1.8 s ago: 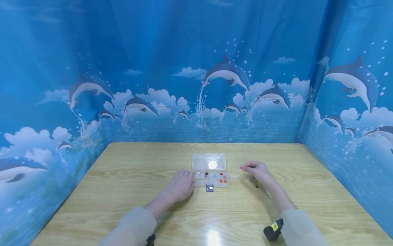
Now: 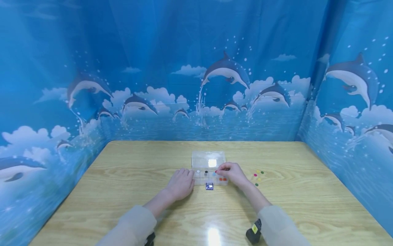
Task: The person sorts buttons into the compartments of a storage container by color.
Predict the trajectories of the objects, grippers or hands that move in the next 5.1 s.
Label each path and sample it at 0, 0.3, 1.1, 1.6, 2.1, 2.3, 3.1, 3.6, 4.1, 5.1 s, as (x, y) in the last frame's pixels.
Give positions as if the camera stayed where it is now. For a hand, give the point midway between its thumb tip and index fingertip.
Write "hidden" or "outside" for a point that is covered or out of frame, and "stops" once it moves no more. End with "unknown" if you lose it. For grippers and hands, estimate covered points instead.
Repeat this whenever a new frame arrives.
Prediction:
right hand: (217, 173) (217, 172) (236, 165) (250, 166) (255, 168) (256, 170) (256, 173) (256, 174) (257, 175) (258, 171)

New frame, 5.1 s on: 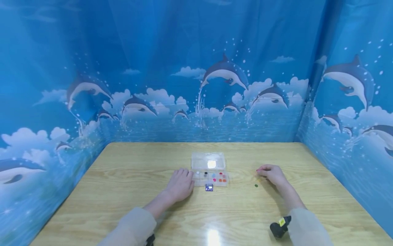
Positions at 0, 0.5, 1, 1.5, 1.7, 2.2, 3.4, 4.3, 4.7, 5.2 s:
pink button: (257, 170) (256, 167) (249, 166) (242, 165) (239, 165) (231, 167) (219, 171) (215, 175) (215, 180) (215, 180)
right hand: (257, 172) (255, 169) (250, 166) (242, 166) (239, 166) (231, 167) (220, 172) (216, 176) (217, 176) (227, 168)

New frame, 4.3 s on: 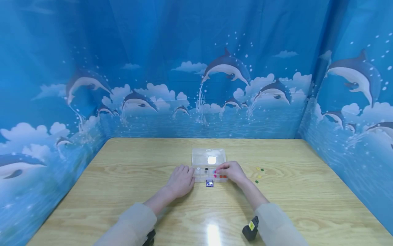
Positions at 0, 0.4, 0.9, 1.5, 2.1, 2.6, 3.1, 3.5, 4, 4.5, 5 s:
right hand: (216, 172) (217, 172) (228, 165) (246, 160) (260, 160) (259, 163) (259, 167) (259, 168) (260, 170) (260, 170) (261, 166)

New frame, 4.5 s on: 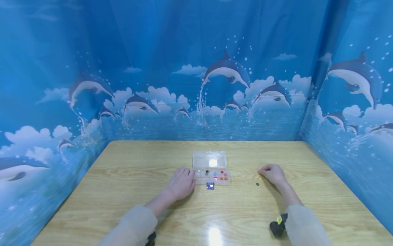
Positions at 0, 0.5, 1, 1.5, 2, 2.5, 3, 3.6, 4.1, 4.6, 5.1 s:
yellow button: (259, 172) (260, 169) (259, 167) (255, 165) (248, 163) (241, 163) (233, 164) (220, 166) (214, 168) (209, 170) (207, 173)
right hand: (261, 172) (262, 168) (261, 166) (256, 164) (249, 162) (242, 162) (233, 164) (221, 165) (215, 168) (210, 170) (207, 170)

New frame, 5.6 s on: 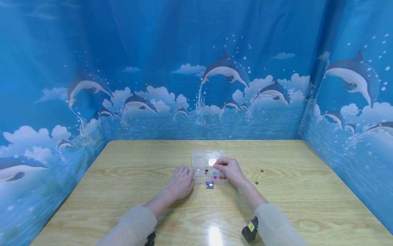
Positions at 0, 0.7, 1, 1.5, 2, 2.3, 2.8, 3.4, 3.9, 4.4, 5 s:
yellow button: (259, 177) (259, 177) (259, 177) (259, 177) (259, 177) (259, 177) (259, 177) (259, 177) (260, 174) (261, 171) (253, 170)
right hand: (214, 166) (233, 162) (242, 161) (255, 164) (260, 172) (260, 176) (259, 177) (260, 178) (261, 176) (261, 173) (253, 171)

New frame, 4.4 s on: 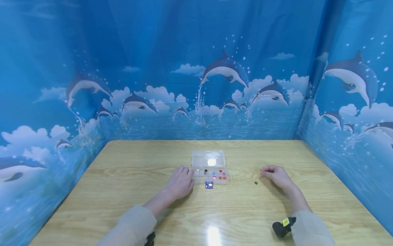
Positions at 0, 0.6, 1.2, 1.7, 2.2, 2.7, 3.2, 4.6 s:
yellow button: (260, 171) (252, 170) (243, 170) (232, 168) (225, 168) (219, 168) (214, 169) (205, 172)
right hand: (260, 173) (252, 171) (243, 170) (233, 169) (226, 168) (220, 169) (215, 169) (206, 171)

